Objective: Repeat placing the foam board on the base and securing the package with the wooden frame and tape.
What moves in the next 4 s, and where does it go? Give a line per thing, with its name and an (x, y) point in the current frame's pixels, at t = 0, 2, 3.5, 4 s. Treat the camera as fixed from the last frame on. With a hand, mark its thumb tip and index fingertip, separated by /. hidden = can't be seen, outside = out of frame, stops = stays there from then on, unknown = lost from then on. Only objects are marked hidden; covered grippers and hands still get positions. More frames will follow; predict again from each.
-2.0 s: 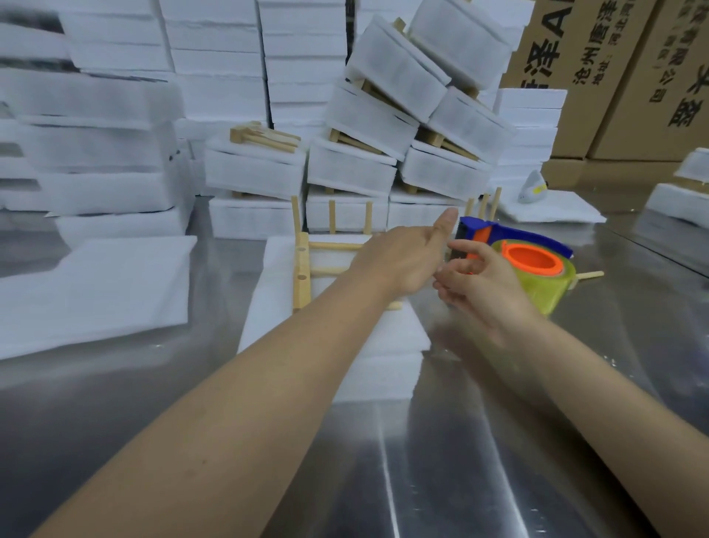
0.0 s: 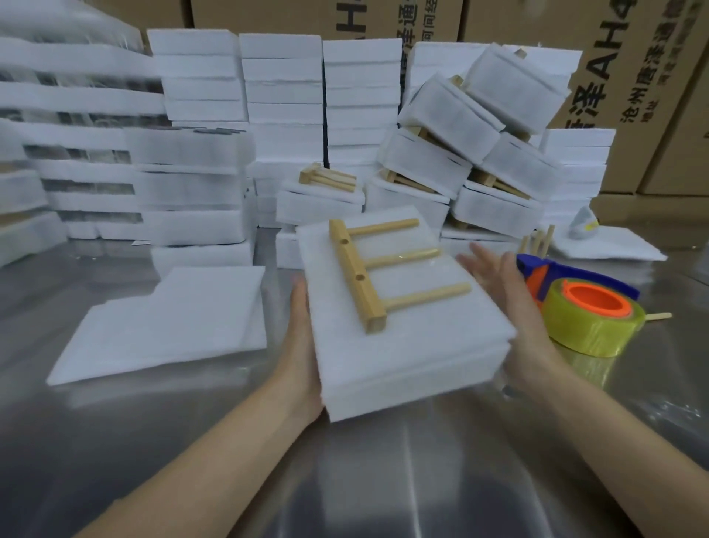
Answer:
taped foam package with wooden rack: (401, 316) (325, 160) stops
white foam tray of cups: (191, 148) (235, 189) (352, 372) (353, 372)
white foam board: (188, 311) (188, 311) (375, 305) (348, 305)
left hand: (306, 272)/(361, 276) (288, 276)/(303, 274) (285, 279)/(314, 261) (311, 305)/(319, 293)
right hand: (490, 244)/(461, 234) (266, 238)/(266, 180) (438, 279)/(419, 259) (391, 307)/(380, 288)

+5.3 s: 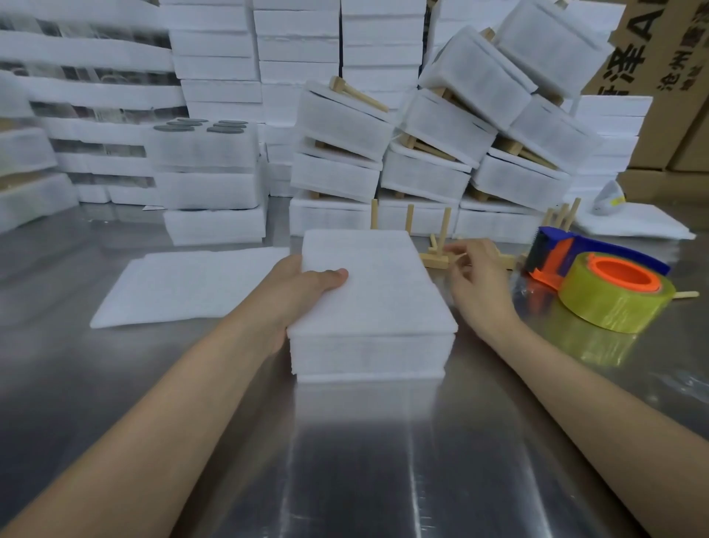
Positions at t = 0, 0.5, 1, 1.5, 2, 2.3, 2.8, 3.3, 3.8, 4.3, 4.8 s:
white foam tray of cups: (371, 338) (373, 339) (375, 338) (399, 338) (402, 338) stops
white foam board: (369, 282) (366, 279) (358, 294) (387, 298) (406, 277) stops
wooden three-peg rack: (423, 244) (441, 239) (375, 256) (384, 265) (394, 264) stops
blue and orange tape dispenser: (603, 280) (603, 280) (603, 280) (603, 280) (603, 280) (597, 280) (617, 203) (554, 151) (476, 213) (506, 194) (540, 213)
left hand: (347, 268)/(341, 266) (347, 268)/(334, 264) (349, 270)/(338, 263) (336, 271)/(353, 266) (343, 259)/(357, 256) (335, 253)/(367, 275) (300, 224)/(327, 234) (321, 190)/(347, 193) (340, 178)/(372, 209) (293, 152)/(303, 150) (265, 187)/(258, 220)
right hand: (455, 259)/(442, 243) (455, 224)/(453, 235) (379, 269)/(387, 263) (393, 295)/(386, 282) (444, 226)/(436, 224) (627, 278)/(666, 291) (659, 223)/(634, 196) (578, 181)/(564, 153) (503, 235)/(550, 127) (523, 234)/(592, 115) (556, 228)/(620, 150)

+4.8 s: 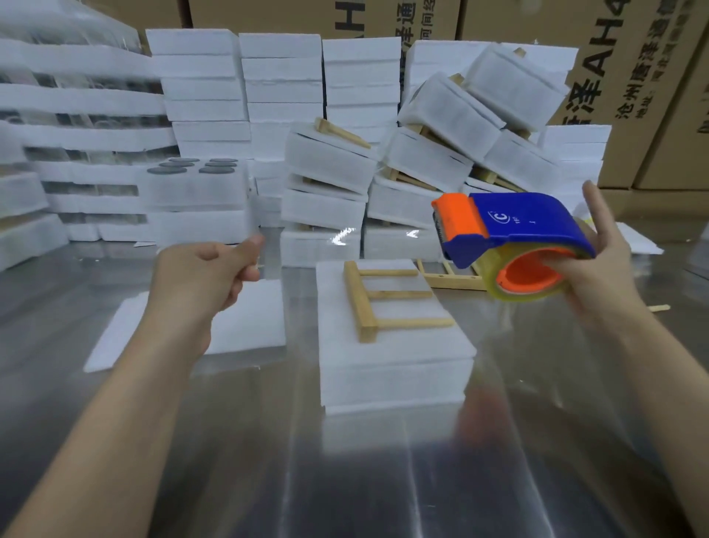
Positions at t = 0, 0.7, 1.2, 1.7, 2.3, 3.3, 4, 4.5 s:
blue and orange tape dispenser: (515, 241) (498, 266) (486, 291) (486, 291) (541, 289) (542, 285) (537, 271) (541, 273)
left hand: (257, 230)/(251, 261) (271, 282)/(264, 320) (299, 321)/(294, 330) (391, 250)/(393, 266) (406, 272)/(395, 255) (457, 289)/(449, 294) (467, 289)/(455, 286) (469, 290)/(455, 288)
right hand: (531, 254)/(580, 183) (520, 284)/(534, 219) (445, 273)/(427, 262) (480, 324)/(453, 288) (580, 308)/(564, 246) (585, 290)/(559, 239) (579, 269)/(546, 214) (581, 265)/(540, 209)

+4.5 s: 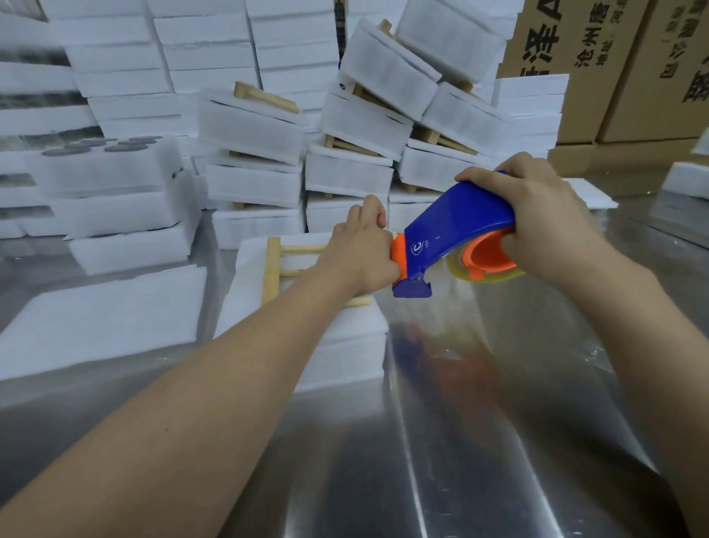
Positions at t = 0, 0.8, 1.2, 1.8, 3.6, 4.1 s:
white foam tray of cups: (336, 353) (336, 353) (336, 353) (336, 353) (243, 282) (243, 17)
white foam board: (297, 291) (297, 291) (297, 291) (297, 291) (209, 243) outside
wooden three-peg rack: (286, 272) (286, 272) (286, 272) (286, 272) (212, 224) outside
blue and orange tape dispenser: (463, 235) (543, 214) (470, 265) (303, 239) stops
left hand: (402, 259)/(384, 259) (383, 250)/(382, 259) (382, 269)/(376, 262) (291, 171)/(297, 149) (150, 259)/(203, 263) (248, 279)/(287, 277)
right hand: (506, 224)/(461, 165) (580, 219)/(581, 157) (488, 250)/(497, 255) (430, 245)/(409, 228) (266, 334)/(226, 259) (274, 99)/outside

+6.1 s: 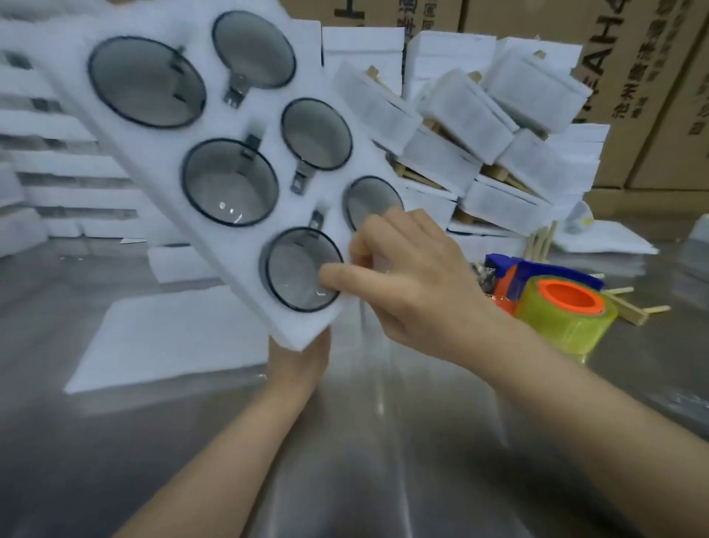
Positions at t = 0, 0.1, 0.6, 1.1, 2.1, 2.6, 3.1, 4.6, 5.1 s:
white foam tray of cups: (238, 161) (327, 206) (380, 321) (383, 325) (396, 358) stops
white foam board: (177, 335) (177, 335) (177, 335) (183, 334) (394, 305) (394, 306) (392, 306) (397, 309) (392, 304)
wooden three-peg rack: (451, 278) (451, 278) (451, 278) (451, 278) (451, 278) (451, 278) (455, 276) (371, 296) (378, 290)
left hand: (333, 309)/(325, 295) (292, 281)/(284, 270) (332, 302)/(327, 325) (283, 329)/(246, 333) (335, 307)/(354, 302) (351, 309)/(347, 303) (346, 313)/(335, 278) (342, 301)/(325, 272) (348, 294)/(334, 291)
right hand: (389, 257)/(328, 256) (429, 301)/(380, 298) (408, 359)/(383, 331) (427, 332)/(413, 282) (437, 306)/(423, 286) (440, 309)/(437, 300) (428, 302)/(423, 280) (384, 293)/(372, 288) (510, 237)/(520, 214)

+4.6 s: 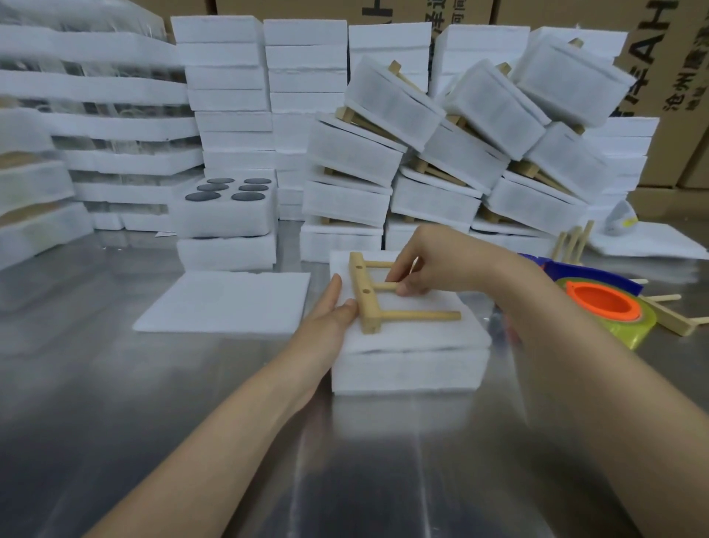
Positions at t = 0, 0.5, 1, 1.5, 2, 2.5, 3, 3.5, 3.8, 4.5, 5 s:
blue and orange tape dispenser: (598, 302) (598, 302) (575, 276) (566, 219) (548, 213) (519, 250) (604, 236) (618, 260) (606, 281) (587, 300) (603, 294)
wooden three-peg rack: (382, 291) (390, 285) (390, 285) (404, 290) stops
left hand: (352, 295)/(338, 266) (358, 288)/(346, 285) (363, 303)/(368, 290) (403, 321)/(379, 261) (394, 266)/(377, 239) (367, 252)/(394, 255) (219, 211)/(222, 206) (268, 234)/(273, 250) (293, 266)/(297, 291) (329, 294)/(326, 269) (464, 270)/(458, 254)
right hand: (396, 288)/(384, 283) (533, 235)/(546, 212) (600, 278)/(591, 286) (568, 246)/(552, 233) (542, 252)/(577, 189) (502, 276)/(580, 182) (605, 264)/(677, 191) (625, 272)/(667, 212) (622, 298)/(643, 237) (610, 318)/(616, 262) (625, 310)/(630, 247)

